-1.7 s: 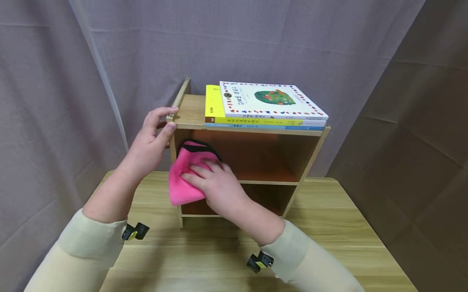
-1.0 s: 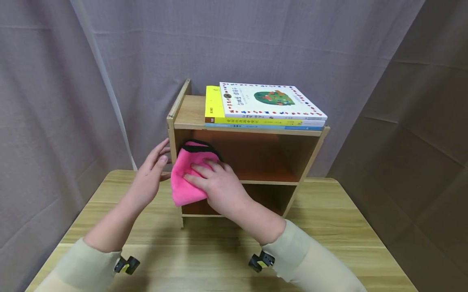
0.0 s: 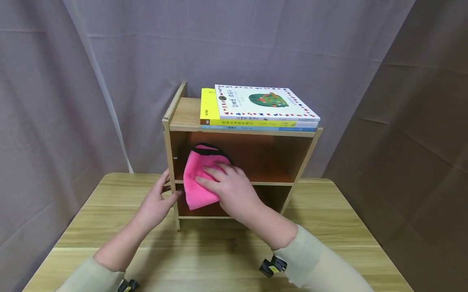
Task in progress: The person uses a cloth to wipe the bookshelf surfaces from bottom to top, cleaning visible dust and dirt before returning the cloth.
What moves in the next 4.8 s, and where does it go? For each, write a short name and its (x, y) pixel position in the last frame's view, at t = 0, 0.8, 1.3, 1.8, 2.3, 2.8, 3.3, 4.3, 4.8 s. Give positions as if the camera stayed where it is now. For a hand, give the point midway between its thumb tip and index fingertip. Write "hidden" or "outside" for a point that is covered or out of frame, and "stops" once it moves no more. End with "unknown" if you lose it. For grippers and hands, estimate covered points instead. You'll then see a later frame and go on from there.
pink cloth with black trim: (205, 175) (232, 181) (254, 185) (276, 189) (295, 195) (315, 199) (328, 199) (326, 213) (313, 206)
right hand: (212, 185) (238, 186) (263, 188) (284, 190) (307, 196) (328, 199) (348, 198) (339, 203) (326, 192)

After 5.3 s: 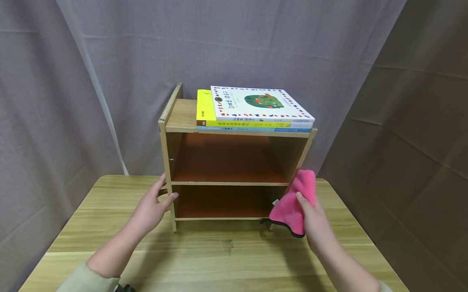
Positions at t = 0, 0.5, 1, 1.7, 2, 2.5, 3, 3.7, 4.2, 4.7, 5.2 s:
pink cloth with black trim: (295, 204) (293, 195) (294, 180) (303, 158) (306, 150) (307, 145) (304, 146) (295, 146) (280, 146) (271, 144) (260, 145)
right hand: (304, 186) (295, 186) (297, 179) (304, 158) (305, 150) (303, 148) (294, 150) (278, 153) (263, 156) (255, 156) (245, 157)

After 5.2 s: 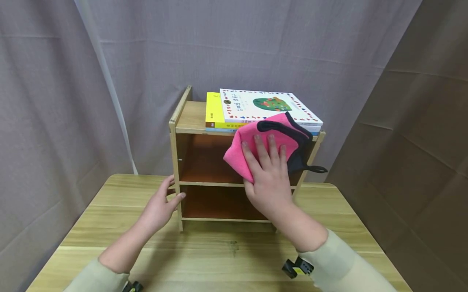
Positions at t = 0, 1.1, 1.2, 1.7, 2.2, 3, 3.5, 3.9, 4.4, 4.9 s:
pink cloth with black trim: (267, 147) (242, 146) (239, 146) (229, 145) (211, 145) (196, 144) (198, 145) (196, 152) (194, 156) (193, 163)
right hand: (252, 158) (227, 160) (225, 159) (214, 160) (197, 161) (183, 160) (185, 163) (186, 168) (184, 175) (184, 180)

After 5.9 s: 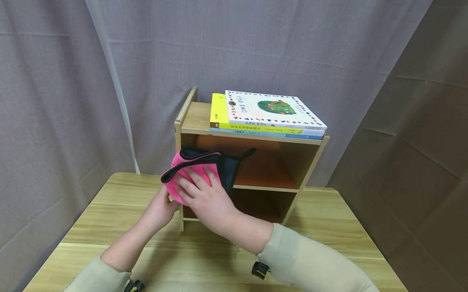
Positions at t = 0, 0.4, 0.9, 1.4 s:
pink cloth with black trim: (200, 174) (200, 174) (192, 173) (178, 163)
right hand: (190, 192) (190, 194) (188, 199) (177, 187)

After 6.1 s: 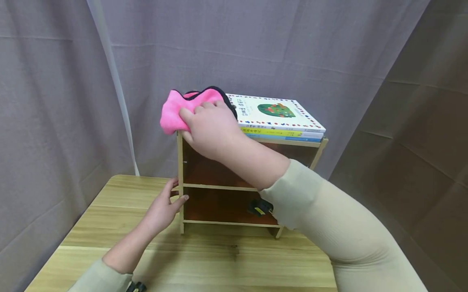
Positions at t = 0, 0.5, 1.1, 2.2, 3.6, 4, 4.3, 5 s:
pink cloth with black trim: (195, 109) (196, 116) (196, 120) (187, 132) (204, 195) (220, 209) (232, 216) (251, 230)
right hand: (193, 125) (198, 128) (195, 127) (191, 148) (207, 216) (223, 225) (235, 230) (256, 235)

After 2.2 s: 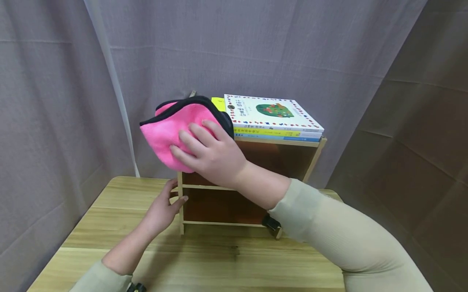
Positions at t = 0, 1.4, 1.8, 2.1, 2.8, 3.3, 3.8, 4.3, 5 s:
pink cloth with black trim: (185, 133) (203, 196) (218, 209) (231, 217) (250, 230) (257, 239) (258, 244) (255, 262) (259, 273)
right hand: (189, 148) (206, 216) (221, 226) (234, 230) (255, 235) (263, 242) (267, 242) (267, 261) (255, 291)

